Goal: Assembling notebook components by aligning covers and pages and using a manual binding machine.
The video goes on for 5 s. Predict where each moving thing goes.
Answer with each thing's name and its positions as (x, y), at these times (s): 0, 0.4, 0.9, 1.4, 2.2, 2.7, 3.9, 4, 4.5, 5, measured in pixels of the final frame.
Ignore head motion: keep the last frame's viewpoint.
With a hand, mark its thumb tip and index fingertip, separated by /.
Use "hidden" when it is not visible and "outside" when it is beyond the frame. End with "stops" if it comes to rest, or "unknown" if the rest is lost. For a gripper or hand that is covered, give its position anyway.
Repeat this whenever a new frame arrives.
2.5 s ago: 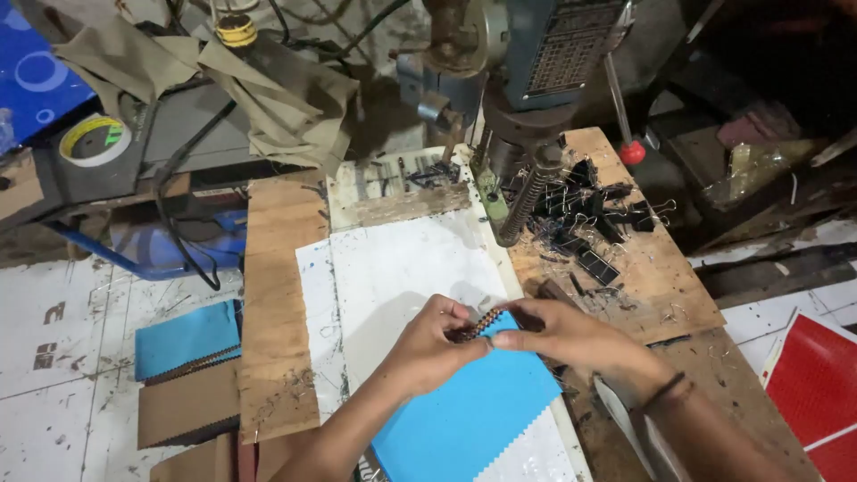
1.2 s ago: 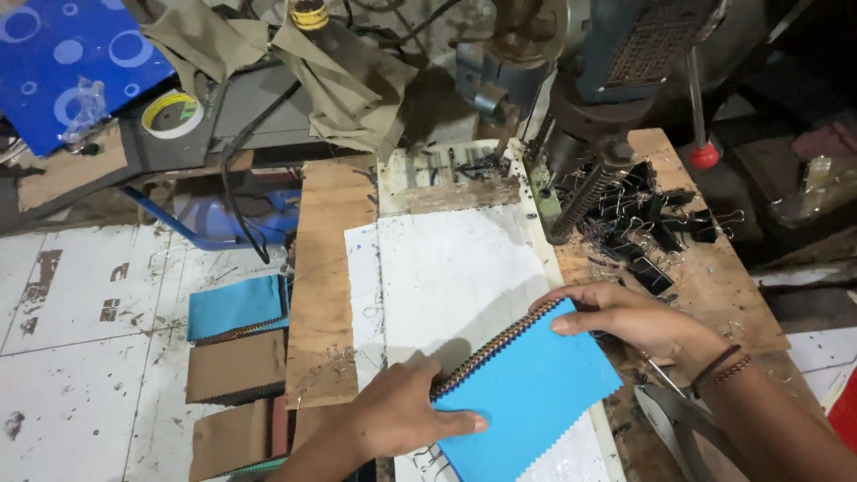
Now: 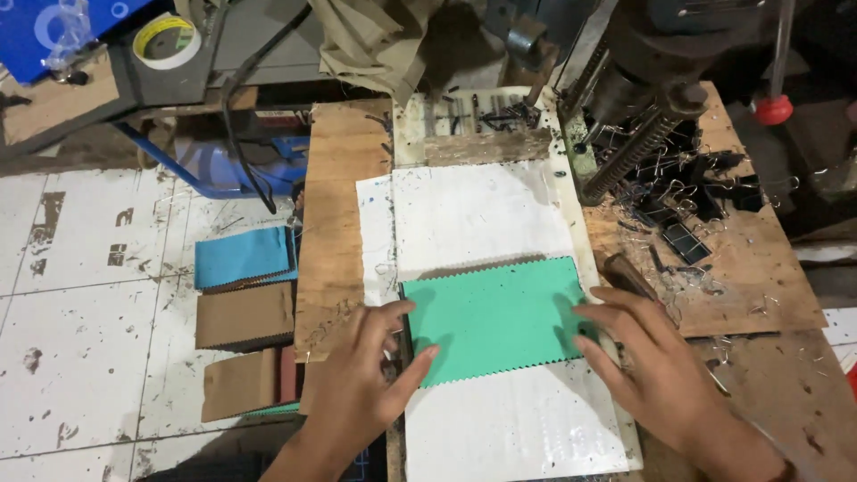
clipped stack of zigzag-edged sheets with green and blue covers: (493, 320) (493, 319) (494, 320) (494, 319) (528, 240) (522, 196) (515, 191) (513, 193) (512, 190) (517, 188)
left hand: (431, 355)/(411, 310) (416, 352)/(406, 324) (410, 348)/(398, 321) (410, 347)/(394, 321) (459, 260)/(445, 243) (456, 215)/(446, 190) (453, 209)/(439, 187) (453, 209)/(440, 188) (452, 207)/(441, 187) (463, 238)/(457, 203)
right hand: (581, 349)/(579, 308) (581, 339)/(582, 318) (568, 293)/(577, 323) (570, 294)/(575, 276) (600, 213)/(608, 205) (605, 190)/(597, 185) (586, 165)/(576, 165) (589, 167)/(582, 169) (592, 159)/(588, 168) (586, 159)/(585, 158)

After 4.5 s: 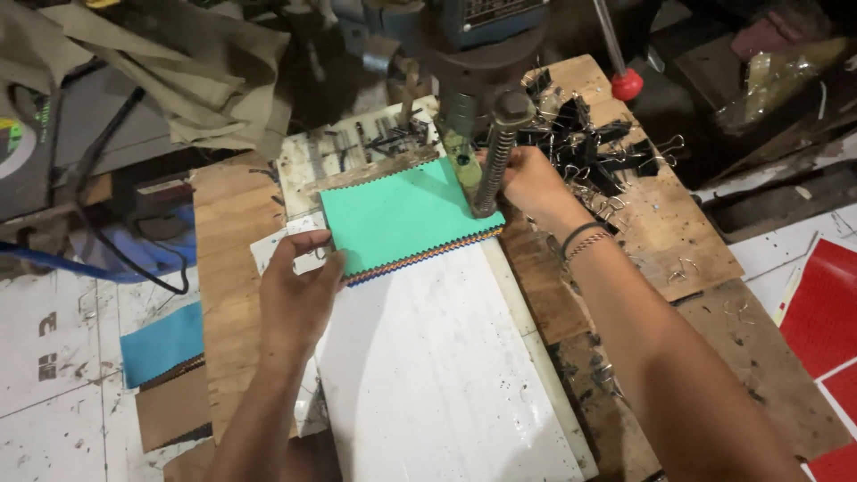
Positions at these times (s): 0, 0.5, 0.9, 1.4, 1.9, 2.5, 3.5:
left hand: (339, 258)/(326, 238) (356, 288)/(340, 255) (355, 283)/(348, 255) (307, 251)/(287, 232) (349, 202)/(307, 223) (353, 196)/(312, 215) (338, 194)/(318, 214)
right hand: (483, 165)/(484, 173) (478, 166)/(480, 163) (479, 164)/(481, 160) (482, 160)/(484, 159) (481, 160)/(483, 163) (485, 157)/(486, 156) (480, 160)/(480, 156)

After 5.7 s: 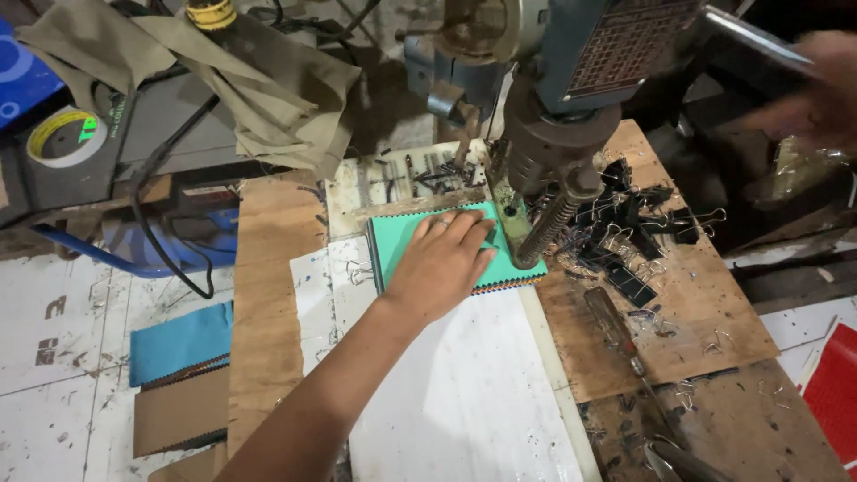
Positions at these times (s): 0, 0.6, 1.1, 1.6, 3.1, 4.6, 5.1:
drill press feed handle with red knobs: (757, 40) (733, 78) (699, 83) (658, 89) outside outside outside
left hand: (489, 254)/(488, 227) (489, 252)/(487, 225) (476, 255)/(470, 224) (441, 261)/(429, 224) stops
right hand: outside/(769, 10) outside/(808, 57) unknown

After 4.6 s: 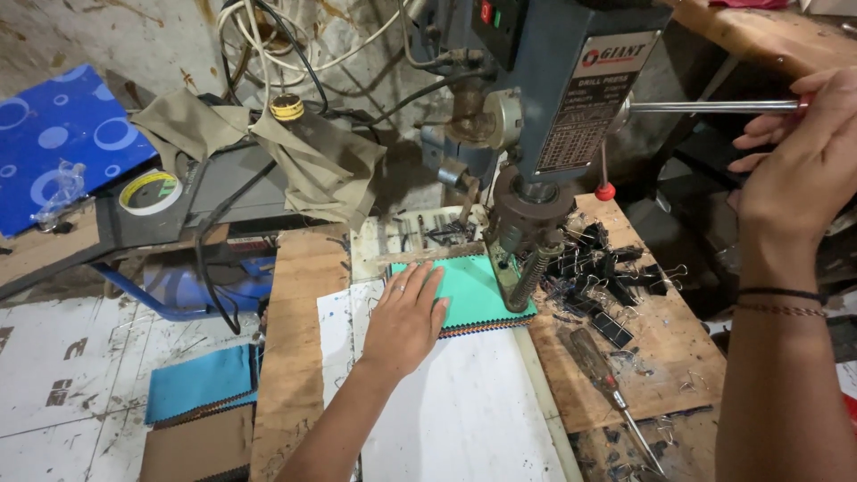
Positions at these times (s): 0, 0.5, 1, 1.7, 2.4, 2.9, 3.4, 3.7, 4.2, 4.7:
drill press feed handle with red knobs: (707, 107) (706, 110) (704, 116) (702, 120) (700, 124) (698, 130) (696, 131) stops
right hand: (850, 86)/(792, 93) (845, 95)/(789, 101) (841, 104)/(786, 109) (833, 117)/(782, 116) (827, 128)/(782, 123) (825, 141)/(775, 139) (817, 151)/(768, 144) (816, 151)/(769, 143) (813, 150)/(766, 146) (797, 143)/(763, 149)

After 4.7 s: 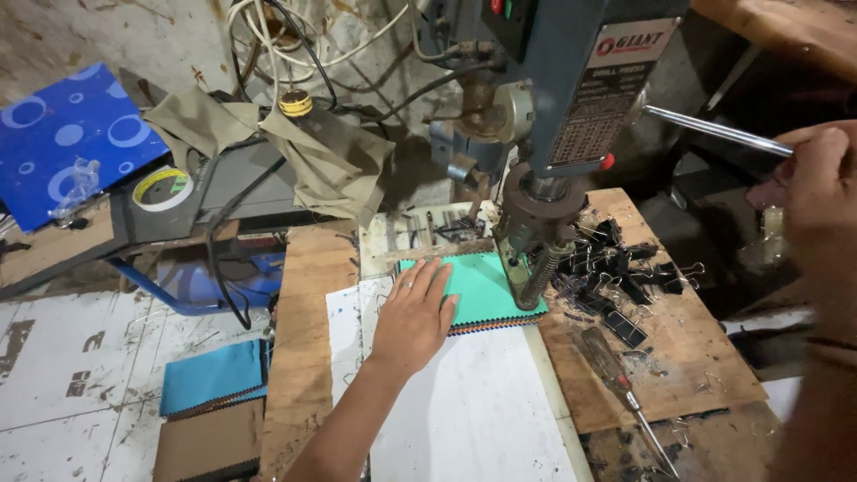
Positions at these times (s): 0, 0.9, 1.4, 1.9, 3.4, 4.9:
drill press feed handle with red knobs: (715, 130) (685, 116) (681, 117) (676, 121) (671, 129) (675, 129)
right hand: (830, 137)/(792, 144) (693, 113)/(750, 166) (695, 117)/(732, 176) (692, 123)/(765, 178) (685, 136)/(723, 192) (688, 131)/(739, 190)

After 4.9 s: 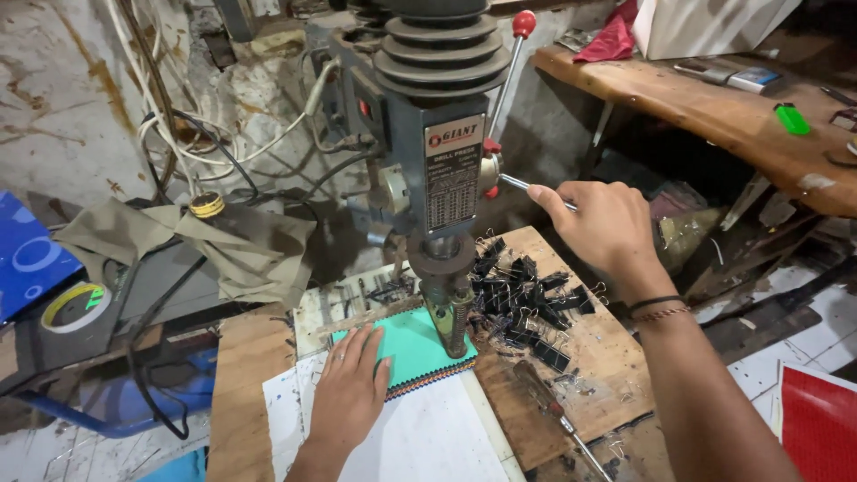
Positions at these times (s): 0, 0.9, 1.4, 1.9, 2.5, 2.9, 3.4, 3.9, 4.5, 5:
right hand: (535, 187)/(584, 226) (537, 190)/(574, 230) (538, 191)/(574, 231) (540, 193)/(577, 234) (540, 192)/(573, 233) (540, 192)/(574, 235) (542, 194)/(572, 237) stops

